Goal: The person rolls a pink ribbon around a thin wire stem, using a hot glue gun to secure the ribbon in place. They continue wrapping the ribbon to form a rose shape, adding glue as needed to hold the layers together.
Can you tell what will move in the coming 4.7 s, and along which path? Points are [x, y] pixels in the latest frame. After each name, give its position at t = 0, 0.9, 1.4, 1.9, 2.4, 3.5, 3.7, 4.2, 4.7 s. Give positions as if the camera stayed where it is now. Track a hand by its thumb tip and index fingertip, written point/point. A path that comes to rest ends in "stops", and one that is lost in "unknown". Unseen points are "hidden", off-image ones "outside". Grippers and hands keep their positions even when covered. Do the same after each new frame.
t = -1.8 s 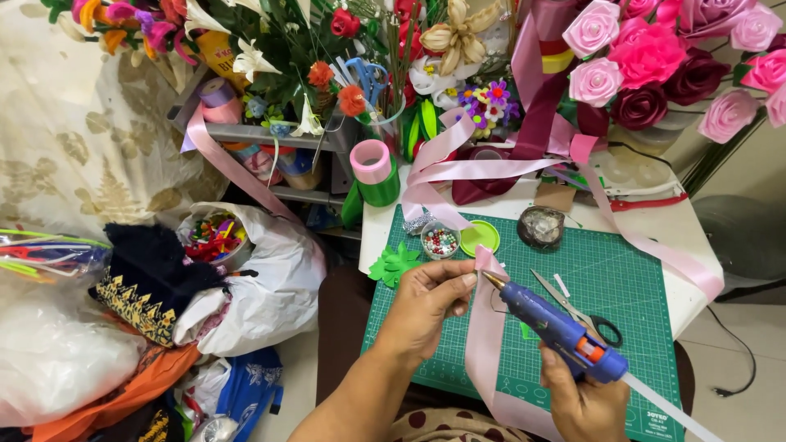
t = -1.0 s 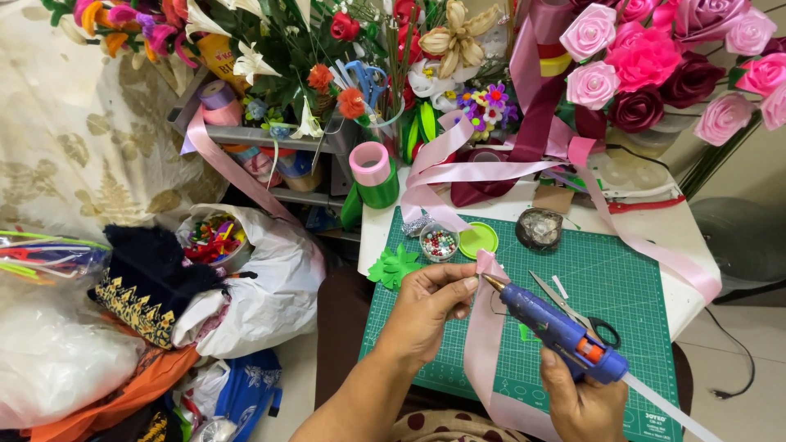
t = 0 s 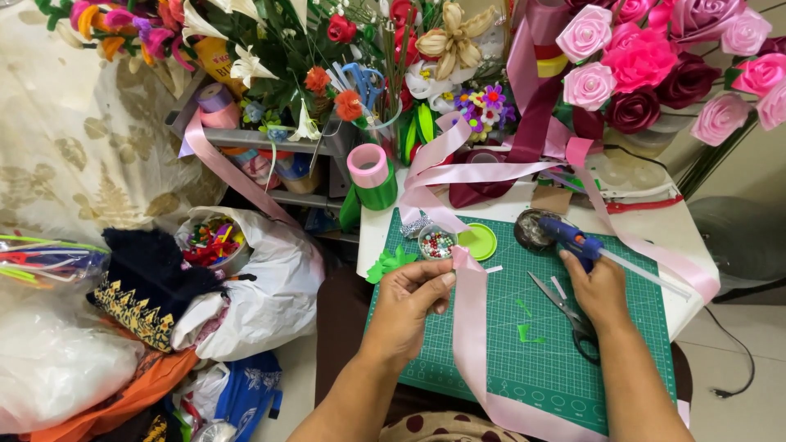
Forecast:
pink ribbon rose on a thin wire stem: [469, 297] [506, 310] [518, 305] [519, 302] [518, 303] [533, 308] [532, 308] [531, 316] [543, 323]
left hand: [453, 277]/[456, 266] [479, 294]/[482, 280] [486, 295]/[489, 278] [489, 293]/[490, 275] [491, 296]/[493, 281] [503, 324]/[513, 302] [502, 322]/[514, 304] [498, 322]/[504, 302] [505, 330]/[515, 312]
right hand: [564, 253]/[571, 266] [489, 301]/[488, 287] [499, 301]/[494, 284] [500, 302]/[497, 288] [497, 306]/[497, 287] [519, 310]/[508, 307] [517, 313]/[515, 302] [514, 319]/[516, 316] [516, 319]/[524, 324]

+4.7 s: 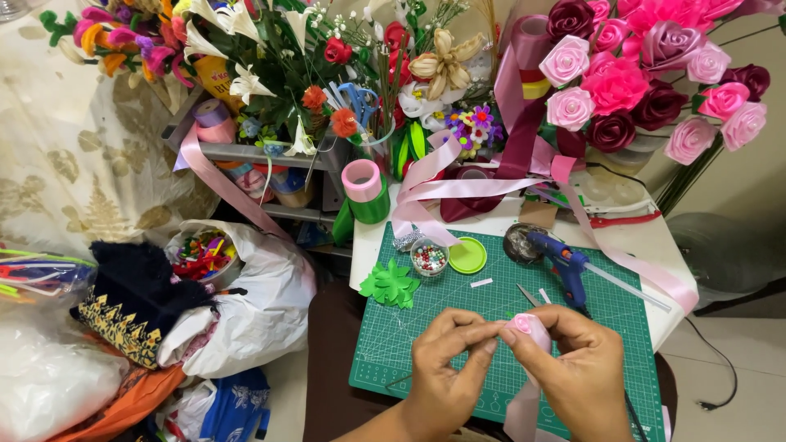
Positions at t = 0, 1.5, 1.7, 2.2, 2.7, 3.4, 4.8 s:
blue hot glue gun: [564, 260] [564, 260] [564, 260] [564, 260] [564, 260] [564, 260] [590, 324]
pink ribbon rose on a thin wire stem: [531, 333] [503, 306] [501, 310] [500, 320] [499, 322] [517, 340] [472, 287]
left hand: [493, 340]/[503, 322] [480, 325]/[487, 318] [479, 327]/[487, 320] [480, 327]/[479, 317] [485, 322]/[478, 313] [502, 340]/[499, 327] [454, 273]/[455, 271]
right hand: [505, 330]/[513, 334] [512, 285]/[515, 288] [510, 286]/[511, 290] [494, 312]/[488, 311] [492, 322]/[482, 306] [512, 342]/[514, 314] [576, 338]/[574, 322]

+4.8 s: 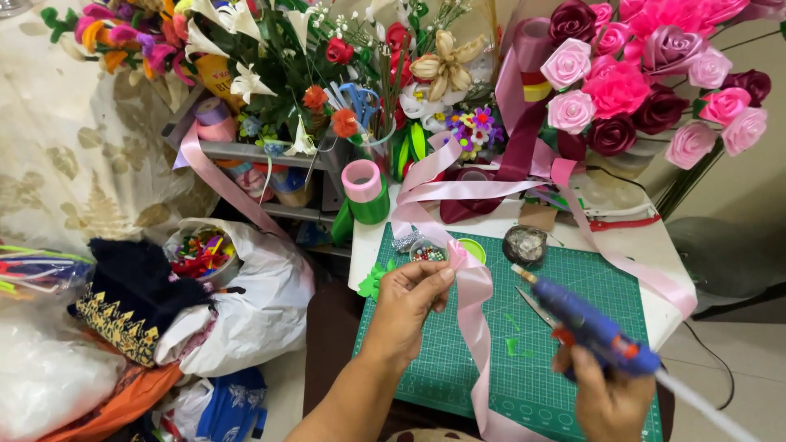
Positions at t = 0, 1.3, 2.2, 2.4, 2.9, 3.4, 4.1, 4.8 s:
blue hot glue gun: [589, 328] [554, 337] [557, 251] [559, 256] [564, 262] stops
pink ribbon rose on a thin wire stem: [472, 289] [484, 285] [466, 284] [467, 283] [467, 287] [482, 293] [511, 301] [524, 312]
left hand: [454, 275]/[454, 273] [467, 282]/[468, 278] [445, 273]/[447, 266] [446, 273]/[447, 267] [431, 264]/[430, 259] [454, 279]/[455, 273] [488, 303]/[488, 292] [499, 311]/[496, 297]
right hand: [575, 341]/[573, 326] [543, 360]/[549, 354] [552, 262]/[559, 272] [552, 275]/[567, 277] [501, 421]/[494, 387] [633, 437]/[653, 381] [501, 313]/[499, 295] [506, 319]/[498, 313]

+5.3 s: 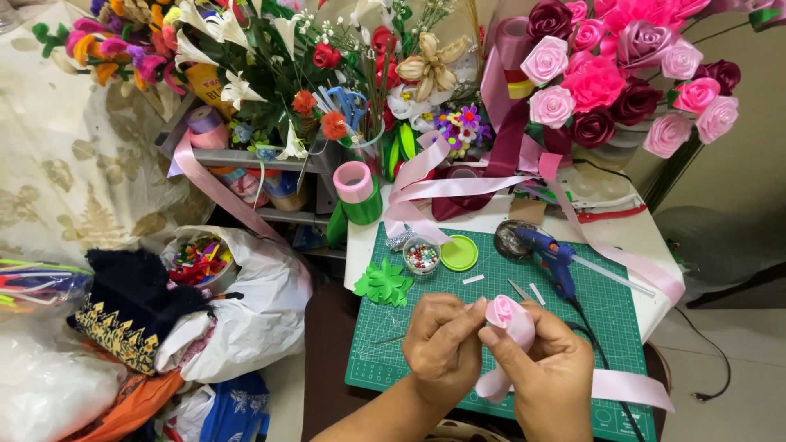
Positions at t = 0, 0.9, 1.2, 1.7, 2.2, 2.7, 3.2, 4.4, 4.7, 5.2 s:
pink ribbon rose on a thin wire stem: [511, 322] [523, 320] [518, 324] [519, 327] [513, 326] [512, 322] [518, 330] [520, 362] [507, 359] [492, 327]
left hand: [480, 314]/[484, 302] [495, 326]/[501, 304] [490, 323]/[494, 307] [503, 345]/[509, 333] [496, 330]/[499, 320] [490, 326]/[493, 306] [502, 333]/[502, 317] [496, 355]/[504, 346] [493, 351]/[498, 339] [468, 328]/[474, 316]
right hand: [486, 332]/[495, 318] [507, 316]/[507, 325] [496, 340]/[509, 307] [513, 313]/[520, 303] [506, 315]/[496, 312] [508, 322]/[515, 291] [519, 331]/[540, 298] [517, 369]/[528, 340] [517, 365]/[533, 347] [514, 353]/[532, 325]

